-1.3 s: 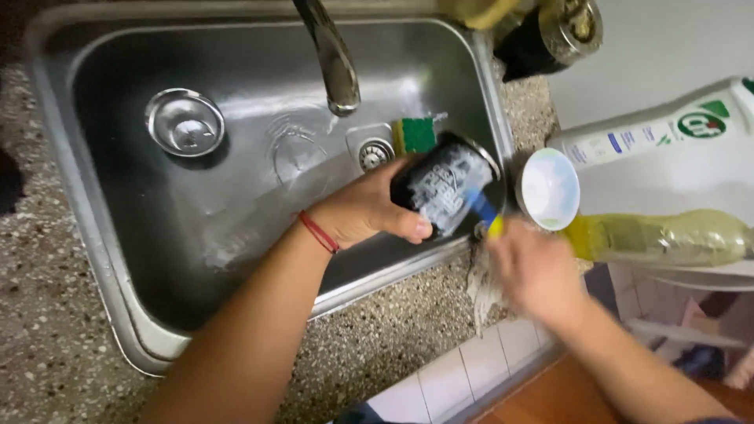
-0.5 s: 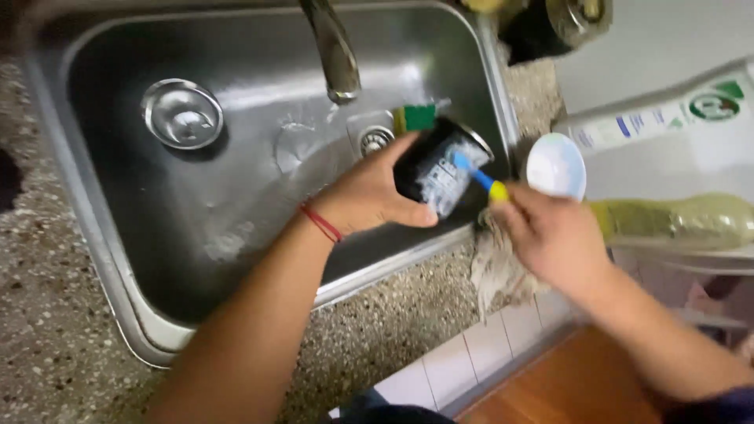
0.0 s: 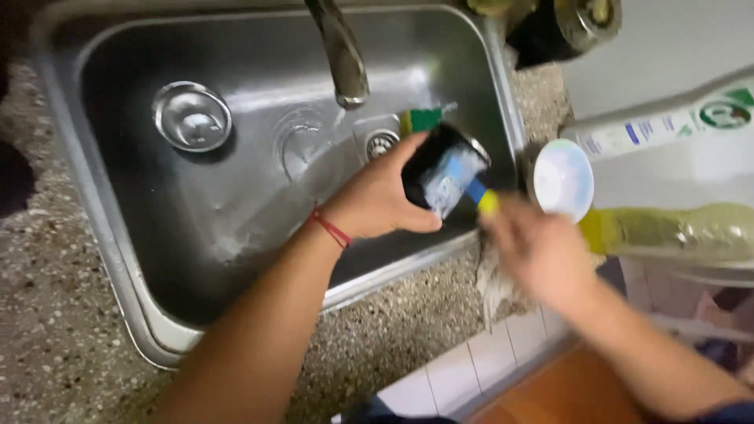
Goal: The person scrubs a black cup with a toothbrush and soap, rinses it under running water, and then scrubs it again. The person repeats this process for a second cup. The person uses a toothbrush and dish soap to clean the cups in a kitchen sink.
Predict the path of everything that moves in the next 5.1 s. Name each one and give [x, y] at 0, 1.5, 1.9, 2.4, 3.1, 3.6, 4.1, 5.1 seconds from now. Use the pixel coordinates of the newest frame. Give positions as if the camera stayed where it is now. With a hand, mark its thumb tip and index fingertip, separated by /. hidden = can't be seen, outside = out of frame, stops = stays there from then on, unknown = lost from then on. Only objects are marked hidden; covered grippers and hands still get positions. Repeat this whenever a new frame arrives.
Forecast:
black cup with steel rim: [445, 171] [452, 174] [344, 117] [327, 110] [311, 130] [307, 135] [316, 142] [328, 128]
blue and yellow toothbrush: [488, 204] [481, 223] [522, 249] [453, 282] stops
left hand: [441, 230]/[432, 136] [440, 214]/[451, 166] [357, 157]/[337, 95] [343, 148]/[321, 88] [318, 151]/[309, 117] [320, 179]/[303, 80] [320, 142]/[308, 107] [344, 148]/[325, 103]
right hand: [484, 223]/[486, 220] [478, 236]/[479, 232] [523, 260]/[520, 236] [457, 294]/[454, 272] [352, 122]/[319, 118] [314, 93]/[311, 104] [357, 125]/[322, 125] [355, 115]/[341, 114]

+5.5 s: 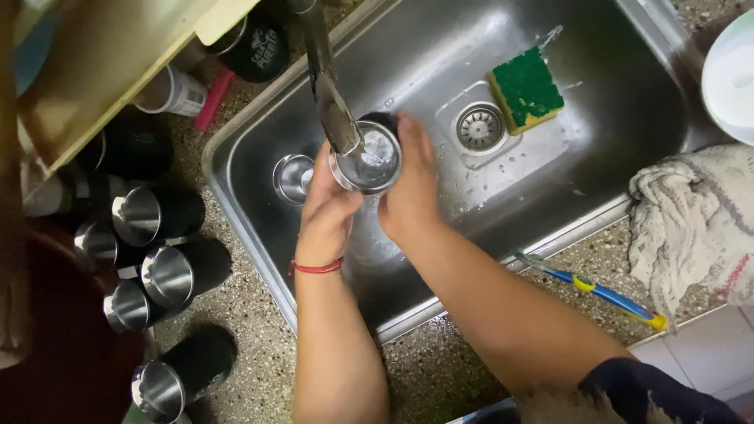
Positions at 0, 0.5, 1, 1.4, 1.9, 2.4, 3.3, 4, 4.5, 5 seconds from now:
black cup with steel rim: [368, 154] [389, 148] [380, 160] [382, 142] [385, 153] [376, 148] [393, 139] [375, 163] [387, 149] [380, 181]
left hand: [371, 191]/[345, 123] [368, 154]/[347, 111] [371, 145]/[357, 107] [350, 142]/[339, 109] [363, 151]/[369, 152] [399, 177]/[358, 126] [365, 143]/[377, 120] [343, 151]/[351, 150] [379, 164]/[365, 112] [399, 188]/[360, 152]
right hand: [406, 120]/[395, 112] [379, 129]/[410, 117] [414, 136]/[382, 164] [418, 133]/[380, 154] [412, 143]/[395, 141] [418, 134]/[381, 144] [420, 135]/[381, 150] [370, 195]/[377, 131] [378, 167]/[393, 137] [405, 153]/[374, 167]

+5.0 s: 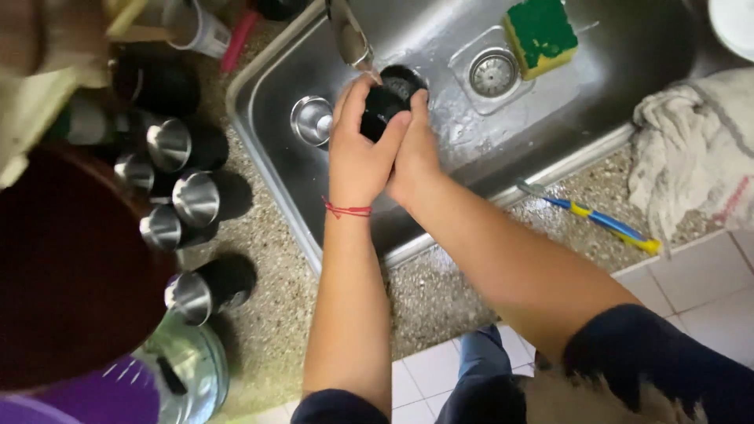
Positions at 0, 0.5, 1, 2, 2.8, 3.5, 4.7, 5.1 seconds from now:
black cup with steel rim: [390, 104] [328, 187] [347, 207] [361, 271] [249, 244] stops
black cup with steel rim: [312, 121] [312, 121] [312, 121] [312, 121] [312, 121] [362, 108] [418, 159] [455, 157]
left hand: [407, 113]/[373, 76] [369, 222]/[293, 171] [393, 246]/[266, 208] [421, 303]/[354, 222] [293, 232]/[233, 238] [288, 296]/[247, 281] [450, 164]/[414, 139] [490, 222]/[439, 123]
right hand: [415, 83]/[385, 104] [352, 153]/[348, 150] [369, 125]/[353, 144] [372, 284]/[324, 232] [456, 192]/[435, 165] [373, 104]/[379, 107] [494, 128]/[487, 88] [501, 147]/[494, 102]

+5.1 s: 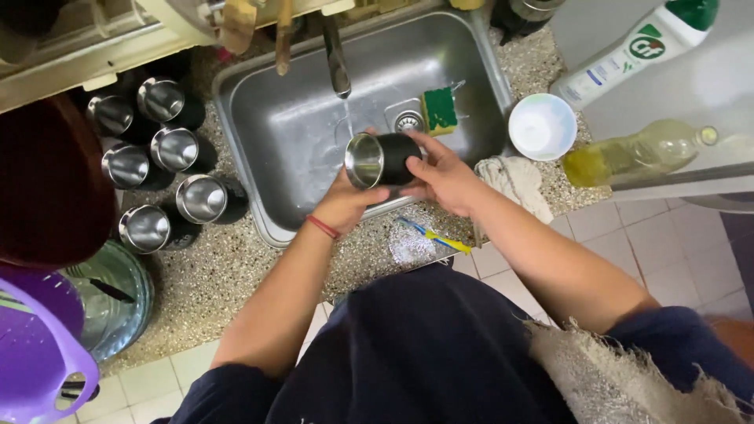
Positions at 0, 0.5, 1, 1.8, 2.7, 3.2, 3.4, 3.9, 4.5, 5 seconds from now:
black cup with steel rim: [382, 160] [368, 172] [383, 185] [392, 184] [378, 165] [371, 164] [372, 161] [367, 156] [376, 153] [372, 148]
blue and yellow toothbrush: [432, 236] [425, 246] [496, 175] [553, 147] [463, 192] [426, 185] [416, 196] [428, 173] [418, 190] [424, 182]
left hand: [397, 199]/[375, 137] [375, 186]/[355, 148] [367, 175]/[375, 158] [358, 162]/[368, 154] [341, 163]/[354, 132] [340, 155]/[343, 131] [342, 155]/[349, 132] [331, 154]/[337, 128] [345, 148]/[346, 121] [337, 154]/[336, 128]
right hand: [408, 159]/[408, 134] [421, 250]/[428, 219] [488, 189]/[490, 179] [554, 157]/[558, 148] [468, 200]/[448, 167] [430, 192]/[422, 174] [427, 206]/[421, 193] [435, 178]/[427, 162] [425, 194]/[418, 182] [435, 182]/[421, 169]

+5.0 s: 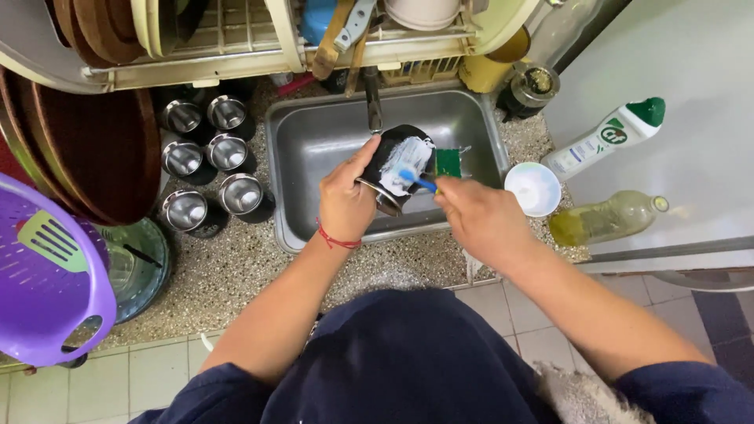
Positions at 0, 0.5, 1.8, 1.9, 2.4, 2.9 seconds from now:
blue and yellow toothbrush: [437, 191] [435, 177] [449, 166] [437, 180] [455, 179] [446, 191]
left hand: [368, 168]/[374, 146] [371, 151]/[381, 127] [377, 155]/[382, 132] [374, 155]/[380, 132] [404, 161]/[386, 122] [396, 164]/[372, 122]
right hand: [444, 197]/[433, 189] [447, 191]/[438, 184] [450, 177]/[450, 173] [438, 184]/[439, 183] [441, 179]/[448, 179] [444, 197]/[450, 195]

